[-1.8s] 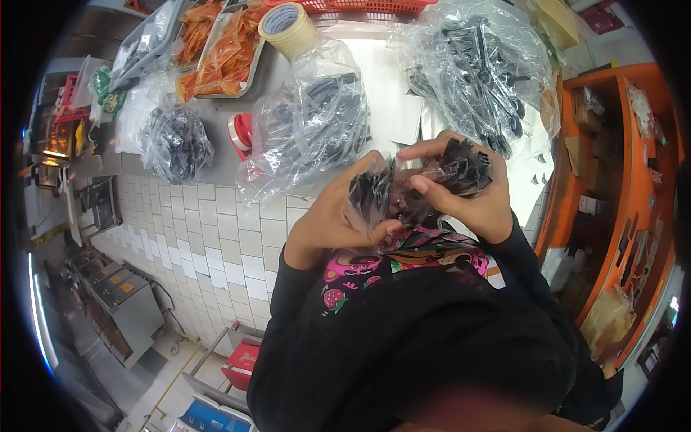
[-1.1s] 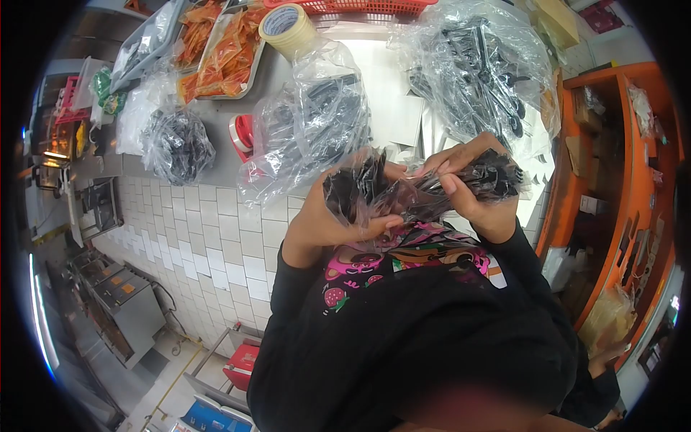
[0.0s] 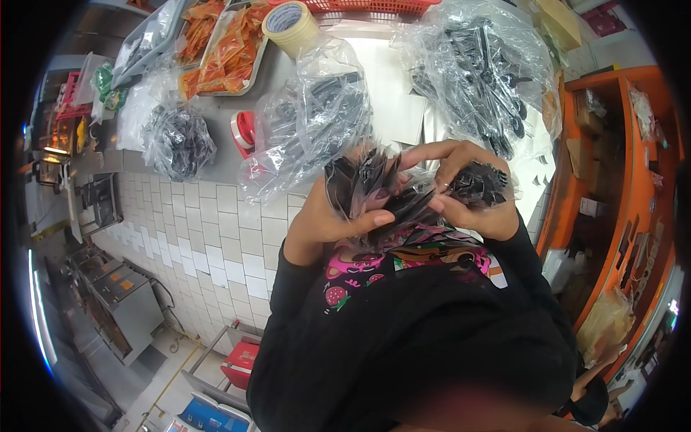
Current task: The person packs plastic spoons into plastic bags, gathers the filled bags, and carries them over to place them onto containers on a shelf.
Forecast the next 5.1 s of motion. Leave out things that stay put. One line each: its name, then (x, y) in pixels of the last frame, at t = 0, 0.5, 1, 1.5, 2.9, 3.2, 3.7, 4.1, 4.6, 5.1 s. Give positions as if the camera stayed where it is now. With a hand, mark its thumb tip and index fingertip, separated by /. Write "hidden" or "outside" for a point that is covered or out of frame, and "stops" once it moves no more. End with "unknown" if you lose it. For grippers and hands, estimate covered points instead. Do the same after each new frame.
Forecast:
clear plastic bag of wrapped black cutlery: (313, 118) (313, 118) (313, 118) (313, 118) (313, 118) (313, 118) (293, 134) (295, 119) (169, 107) (169, 107)
bundle of wrapped black cutlery: (470, 188) (460, 187) (463, 178) (473, 194) (440, 138) (417, 42) hidden hidden hidden hidden
bundle of wrapped black cutlery: (362, 189) (372, 197) (365, 198) (356, 195) (214, 208) (242, 146) (160, 159) (154, 152) (192, 160) (189, 169)
left hand: (385, 223)/(386, 150) (403, 236)/(402, 178) (400, 241)/(402, 164) (393, 232)/(383, 160) (272, 194)/(233, 173) (252, 159)/(229, 142) (166, 141)/(173, 134) (157, 135)/(168, 125) (229, 193)/(215, 136) (222, 183)/(209, 129)
right hand: (431, 201)/(441, 190) (423, 202)/(415, 159) (423, 188)/(423, 174) (432, 199)/(438, 185) (492, 104)/(472, 78) (556, 22)/outside (271, 136)/(267, 129) (288, 167)/(268, 136) (195, 167)/(195, 142) (209, 181)/(208, 152)

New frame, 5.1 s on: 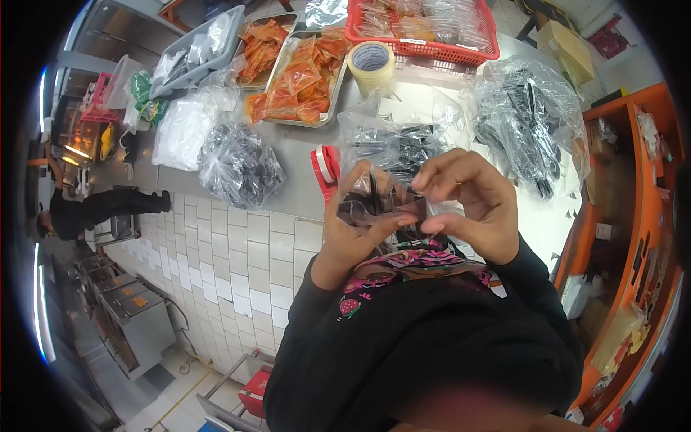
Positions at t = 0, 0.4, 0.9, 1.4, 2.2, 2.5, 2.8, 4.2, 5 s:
clear plastic bag of wrapped black cutlery: (397, 146) (397, 146) (397, 146) (397, 146) (397, 146) (397, 146) (397, 146) (387, 174) (414, 160)
bundle of wrapped black cutlery: (376, 205) (380, 202) (405, 195) (413, 206) (422, 208) (430, 202) (421, 208) (390, 151) hidden
left hand: (407, 222)/(382, 167) (422, 218)/(396, 182) (428, 239)/(425, 177) (392, 212)/(424, 188) (428, 236)/(414, 195) (413, 248)/(404, 180) (401, 181)/(413, 181) (340, 157)/(339, 134) (306, 165)/(297, 148)
right hand: (425, 221)/(433, 195) (469, 167)/(476, 137) (419, 196)/(425, 163) (431, 192)/(445, 154) (422, 212)/(428, 189) (420, 215)/(435, 197) (426, 172)/(428, 142) (398, 137)/(405, 125) (538, 132)/(550, 124)

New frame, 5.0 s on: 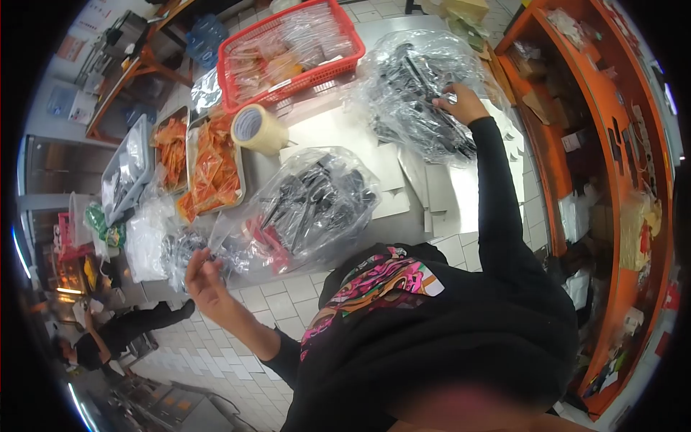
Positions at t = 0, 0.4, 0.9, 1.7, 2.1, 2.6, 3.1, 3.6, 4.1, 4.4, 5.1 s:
clear plastic bag of wrapped black cutlery: (311, 203) (322, 200) (328, 204) (328, 204) (328, 204) (328, 204) (328, 204) (328, 204) (315, 211) (312, 213) (336, 205)
small bunch of wrapped black spoons: (434, 97) (445, 92) (443, 151) (427, 179) (425, 194) (450, 192) (464, 182) (454, 165) (274, 227) hidden hidden
left hand: (210, 264)/(201, 252) (248, 274)/(241, 262) (458, 177)/(439, 155) (417, 204)/(417, 187) (429, 193)/(422, 157) (445, 209)/(445, 180) (440, 200)/(424, 154) (375, 214)/(320, 179) (248, 278)/(249, 268) (238, 285)/(235, 276) (286, 242)/(279, 230)
right hand: (432, 101)/(442, 86) (455, 115)/(462, 104) (435, 171)/(435, 156) (493, 114)/(473, 112) (494, 121)/(459, 131) (452, 180)/(441, 172) (448, 180)/(442, 160) (472, 134)/(459, 130) (299, 251)/(280, 238) (379, 170)/(369, 147) (420, 146)/(430, 126)

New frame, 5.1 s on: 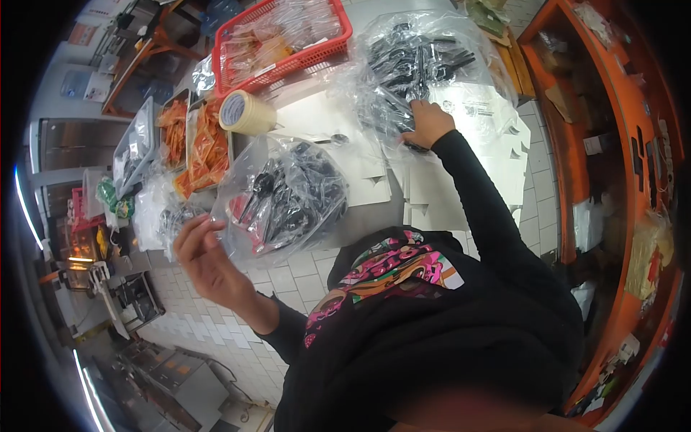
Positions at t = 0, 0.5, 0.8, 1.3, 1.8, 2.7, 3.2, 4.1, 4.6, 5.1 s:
clear plastic bag of wrapped black cutlery: (283, 197) (267, 203) (267, 203) (282, 200) (232, 233) stops
large bundle of wrapped black spoons: (397, 113) (405, 121) (420, 115) (450, 80) (359, 193) (310, 207) (304, 215) (300, 217) (301, 217) (288, 223)
small bunch of wrapped black spoons: hidden hidden hidden hidden hidden (403, 176) (410, 179) (423, 184) (414, 184) (403, 165)
left hand: (211, 234)/(206, 224) (349, 148)/(343, 126) (331, 153)/(333, 150) (247, 216)/(242, 202) (372, 231)/(372, 202) (341, 222)/(338, 197) (340, 246)/(332, 201) (336, 256)/(323, 214) (336, 249)/(324, 206) (315, 253)/(319, 184)
right hand: (402, 134)/(417, 112) (412, 146)/(420, 119) (428, 141)/(439, 117) (440, 105)/(451, 91) (370, 224)/(374, 160) (390, 179)/(375, 147) (372, 185)/(370, 177) (392, 180)/(393, 170) (385, 180)/(387, 154) (382, 177)/(383, 156)

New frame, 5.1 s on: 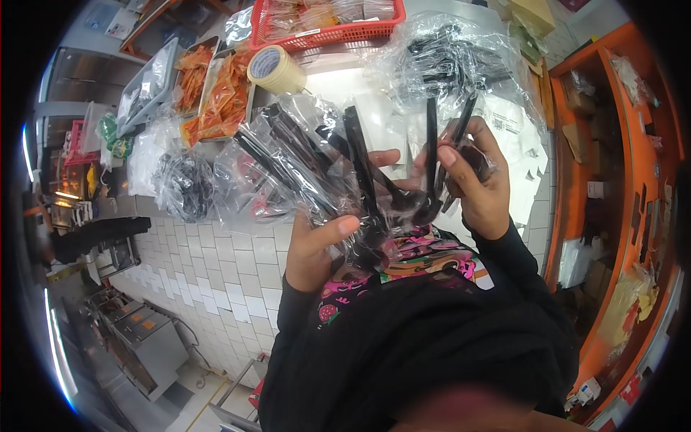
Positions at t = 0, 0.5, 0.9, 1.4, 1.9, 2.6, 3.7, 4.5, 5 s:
clear plastic bag of wrapped black cutlery: (268, 178) (268, 178) (268, 178) (268, 178) (268, 178) (265, 179) (297, 216) stops
large bundle of wrapped black spoons: (329, 181) (333, 180) (352, 168) (340, 167) (187, 233) (221, 209) (161, 210) (421, 118) (286, 74)
small bunch of wrapped black spoons: (462, 151) (441, 161) (441, 173) (427, 168) (450, 139) (259, 155) hidden hidden hidden
left hand: (360, 218)/(367, 150) (377, 216)/(369, 149) (388, 201)/(373, 155) (389, 197)/(371, 162) (227, 219)/(203, 209) (233, 213)/(229, 212) (184, 204)/(181, 198) (403, 140)/(402, 121) (299, 109)/(281, 73)
right hand: (440, 157)/(442, 138) (428, 153)/(425, 129) (411, 191)/(407, 147) (408, 172)/(409, 160) (477, 103)/(459, 98) (264, 156)/(243, 136) (437, 88)/(415, 51) (475, 79)/(466, 50) (370, 95)/(343, 38)

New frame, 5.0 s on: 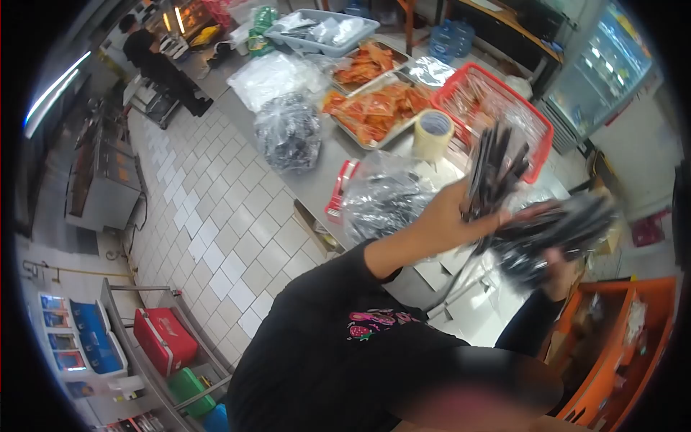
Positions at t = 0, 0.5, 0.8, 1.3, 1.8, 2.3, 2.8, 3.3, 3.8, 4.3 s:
clear plastic bag of wrapped black cutlery: (387, 200) (387, 200) (387, 200) (387, 200) (387, 200) (387, 200) (387, 200) (387, 200) (387, 200) (390, 225)
large bundle of wrapped black spoons: (491, 178) (242, 237) (252, 174) (368, 104) (299, 27) (305, 26) stops
left hand: (506, 220)/(507, 188) (248, 273)/(234, 225) (244, 202)/(236, 170) (265, 195)/(276, 188) (214, 96)/(219, 97) (244, 48)/(248, 48) (248, 47)/(250, 48) (242, 85)/(246, 85) (301, 238)/(311, 237) (323, 177)/(328, 167)
right hand: (543, 251)/(542, 204) (210, 259)/(227, 219) (225, 183)/(233, 175) (356, 77)/(359, 77) (286, 10)/(289, 16) (293, 9)/(319, 17) (298, 23)/(306, 19) (263, 18)/(277, 11) (342, 291)/(382, 324) (421, 290)/(455, 274)

